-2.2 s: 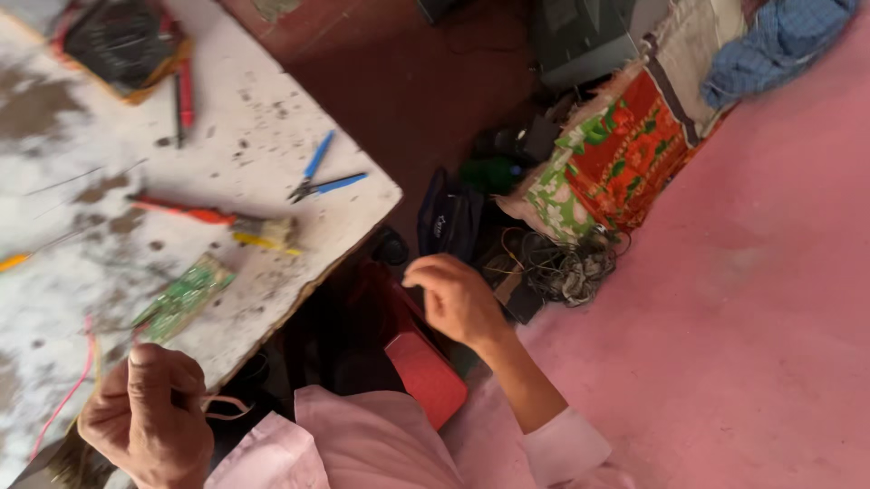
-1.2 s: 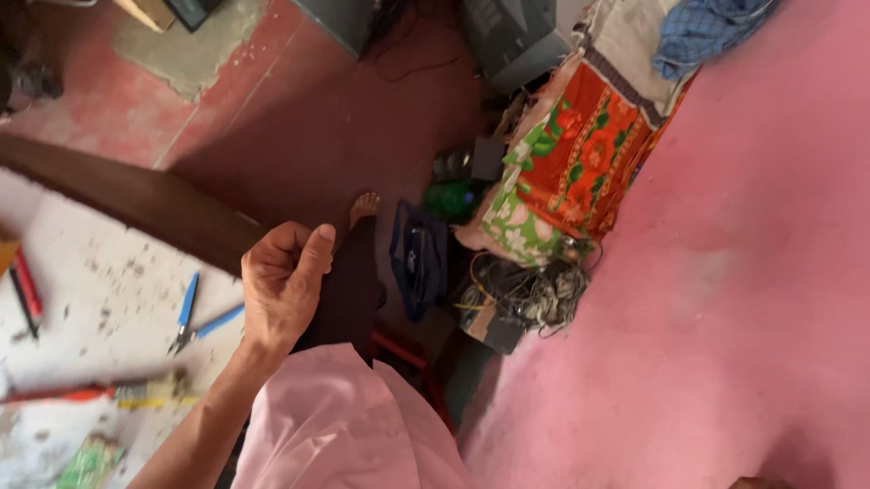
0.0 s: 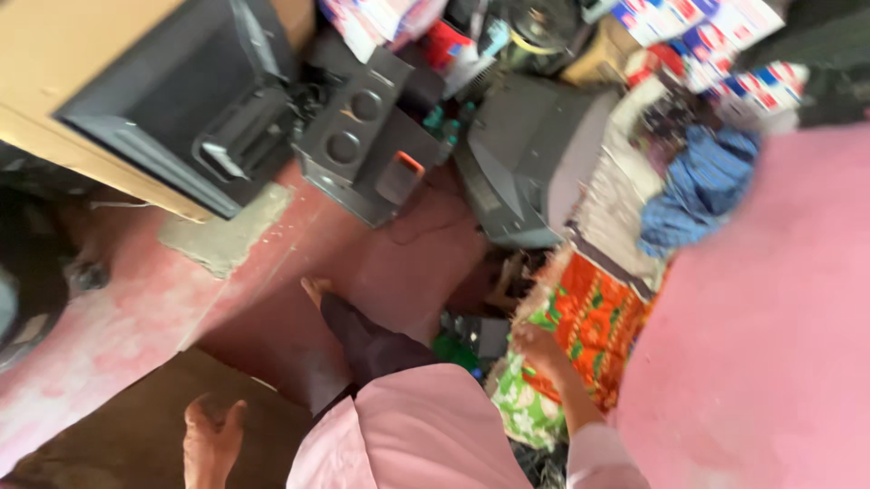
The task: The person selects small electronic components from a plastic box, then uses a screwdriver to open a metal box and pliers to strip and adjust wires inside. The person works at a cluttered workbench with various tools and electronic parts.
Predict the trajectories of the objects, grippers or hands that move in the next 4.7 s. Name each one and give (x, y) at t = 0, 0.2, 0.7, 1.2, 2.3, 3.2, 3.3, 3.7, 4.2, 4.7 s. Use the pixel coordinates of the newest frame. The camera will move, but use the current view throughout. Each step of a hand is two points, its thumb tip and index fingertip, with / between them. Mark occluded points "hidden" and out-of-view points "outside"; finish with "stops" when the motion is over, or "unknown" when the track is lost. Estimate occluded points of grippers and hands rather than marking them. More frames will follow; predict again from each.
left hand: (247, 390)/(206, 383) (210, 350)/(157, 346) (83, 281)/(29, 275) outside outside outside outside outside outside outside
right hand: (505, 330)/(506, 328) (448, 210)/(454, 204) (326, 204)/(336, 205) (312, 263)/(319, 266) outside outside outside outside outside outside

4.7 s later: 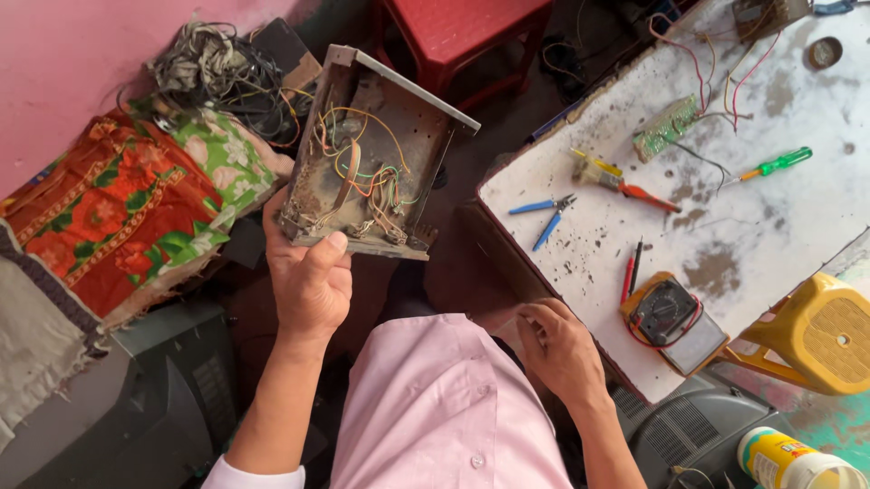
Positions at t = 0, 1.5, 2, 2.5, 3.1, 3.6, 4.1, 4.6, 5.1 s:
rusty metal box with wires: (370, 156) (416, 114) (468, 173) (772, 353) outside outside outside outside outside
green screwdriver handle: (783, 162) (783, 162) (786, 166) (819, 426) outside outside outside outside outside
screwdriver shaft with orange sleeve: (739, 179) (739, 179) (820, 287) outside outside outside outside outside outside
left hand: (337, 239)/(303, 184) (361, 147)/(377, 101) (422, 193)/(427, 155) (719, 357)/(722, 343) outside outside outside outside outside
right hand: (521, 321)/(522, 310) (653, 251)/(656, 251) (761, 184)/(756, 170) outside outside outside outside outside outside

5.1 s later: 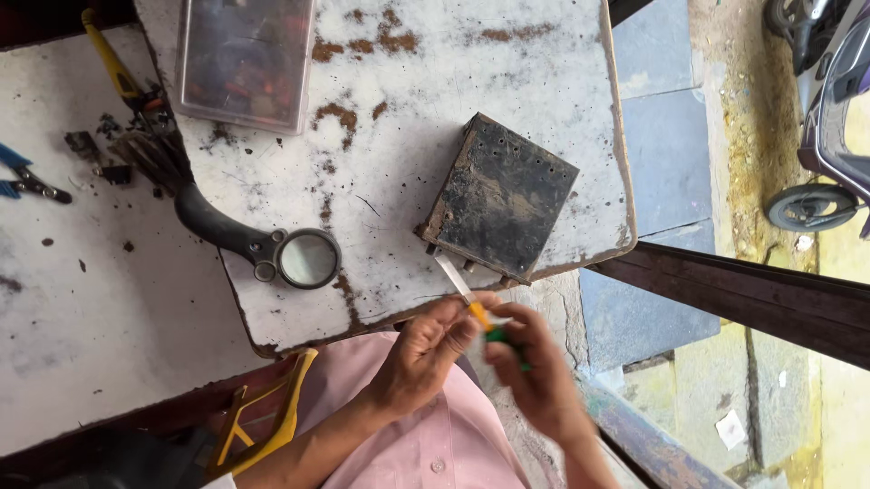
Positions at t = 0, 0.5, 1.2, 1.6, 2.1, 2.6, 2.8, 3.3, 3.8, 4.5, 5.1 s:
green screwdriver handle: (506, 345) (450, 398) (502, 359) (491, 354) (462, 381) (515, 338) (514, 302) (539, 235) (506, 246) (517, 242) (516, 206)
screwdriver shaft with orange sleeve: (465, 293) (242, 264) (436, 336) (428, 339) (435, 335) (442, 330) (443, 287) (453, 212) (434, 213) (436, 211) (433, 199)
left hand: (467, 320)/(485, 307) (241, 264)/(259, 264) (401, 325)/(421, 309) (396, 332)/(413, 322) (423, 371)/(416, 350) (470, 342)/(472, 299) (468, 294)/(465, 262) (458, 237)/(425, 192) (454, 224)/(431, 189) (454, 217)/(434, 193) (457, 219)/(438, 191)
right hand: (493, 349)/(493, 315) (431, 393)/(430, 371) (488, 347)/(487, 321) (472, 346)/(478, 320) (452, 388)/(455, 370) (516, 351)/(524, 319) (516, 310)/(541, 278) (531, 239)/(568, 219) (502, 251)/(534, 233) (511, 245)/(547, 231) (511, 213)/(537, 188)

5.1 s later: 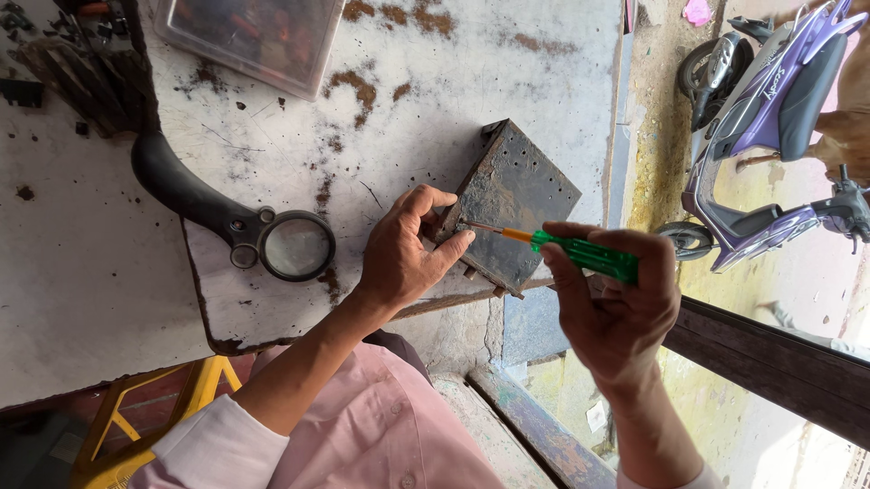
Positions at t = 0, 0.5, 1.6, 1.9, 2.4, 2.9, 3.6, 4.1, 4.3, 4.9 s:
green screwdriver handle: (585, 254) (631, 259) (577, 279) (581, 250) (577, 220) (568, 231) (557, 245) (551, 247) (550, 249) (545, 270)
screwdriver shaft with orange sleeve: (500, 231) (530, 230) (496, 240) (498, 234) (504, 218) (490, 226) (487, 233) (486, 231) (485, 231) (484, 239)
left hand: (470, 236)/(454, 204) (472, 236)/(453, 203) (473, 229)/(454, 199) (475, 238)/(468, 198) (472, 248)/(472, 213) (463, 250)/(438, 179) (458, 251)/(440, 191) (456, 251)/(439, 191) (455, 249)/(438, 191) (454, 235)/(438, 191)
right hand: (557, 252)/(596, 236) (614, 245)/(654, 241) (554, 271)/(586, 264) (552, 254)/(567, 233) (558, 245)/(582, 231) (530, 265)/(515, 225) (560, 277)/(518, 237) (573, 275)/(514, 236) (566, 270)/(518, 236) (531, 297)/(495, 238)

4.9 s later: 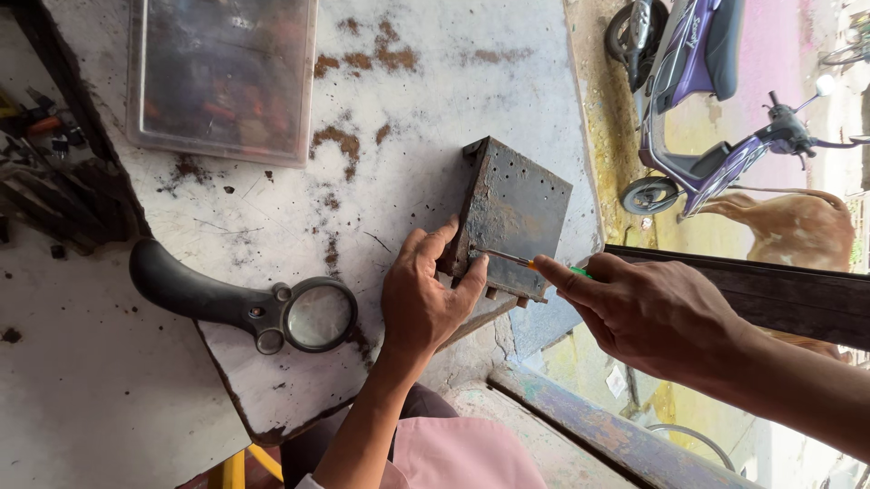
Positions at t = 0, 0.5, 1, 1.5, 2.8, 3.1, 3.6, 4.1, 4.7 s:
green screwdriver handle: (582, 274) (586, 277) (575, 285) (578, 286) (579, 288) (558, 251) (574, 258) (567, 259) (582, 258)
screwdriver shaft with orange sleeve: (514, 258) (513, 258) (512, 262) (516, 257) (513, 264) (505, 252) (504, 253) (508, 255) (525, 243)
left hand: (482, 260)/(454, 221) (484, 258)/(455, 219) (484, 257)/(453, 222) (482, 258)/(452, 221) (459, 240)/(456, 222) (462, 241)/(457, 221) (456, 243)/(455, 223) stops
right hand: (574, 303)/(525, 255) (588, 312)/(525, 257) (578, 312)/(527, 260) (583, 317)/(540, 266) (574, 314)/(531, 264) (575, 273)/(532, 245) (580, 293)/(538, 255) (594, 271)/(535, 253) (595, 294)/(551, 247)

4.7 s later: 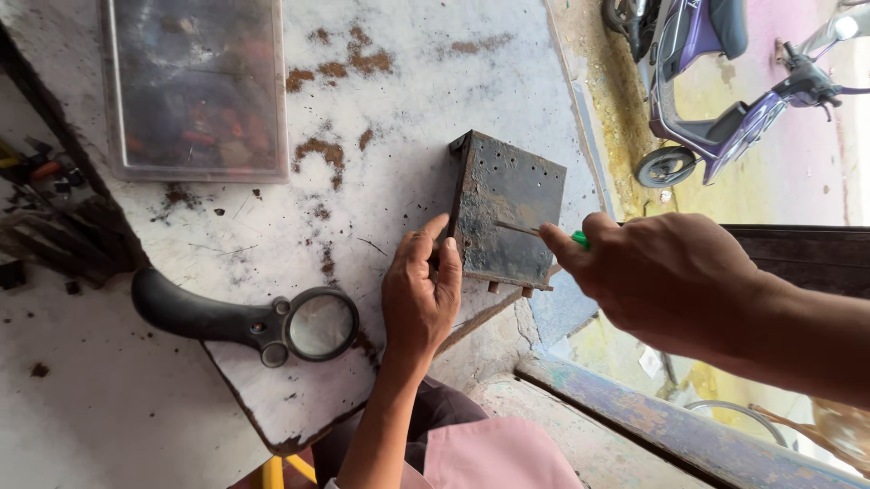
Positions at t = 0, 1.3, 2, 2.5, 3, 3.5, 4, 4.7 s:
rusty metal box with wires: (506, 211) (506, 211) (514, 213) (524, 206) stops
green screwdriver handle: (583, 239) (603, 356) (598, 357) (580, 298) (546, 306) (555, 325) (513, 397) (594, 354)
screwdriver shaft with orange sleeve: (525, 230) (551, 325) (555, 321) (544, 243) (507, 261) (511, 269) (337, 317) (511, 350)
left hand: (451, 240)/(445, 215) (445, 226)/(435, 232) (444, 248)/(460, 227) (453, 245)/(457, 226) (448, 243)/(449, 225) (453, 255)/(442, 236) (340, 303)/(383, 311) (502, 351)/(516, 331)
right hand: (600, 274)/(551, 232) (583, 374)/(578, 338) (582, 365)/(584, 320) (567, 301)/(571, 266) (548, 316)/(545, 276) (540, 324)/(530, 298) (503, 404)/(502, 384) (587, 370)/(587, 344)

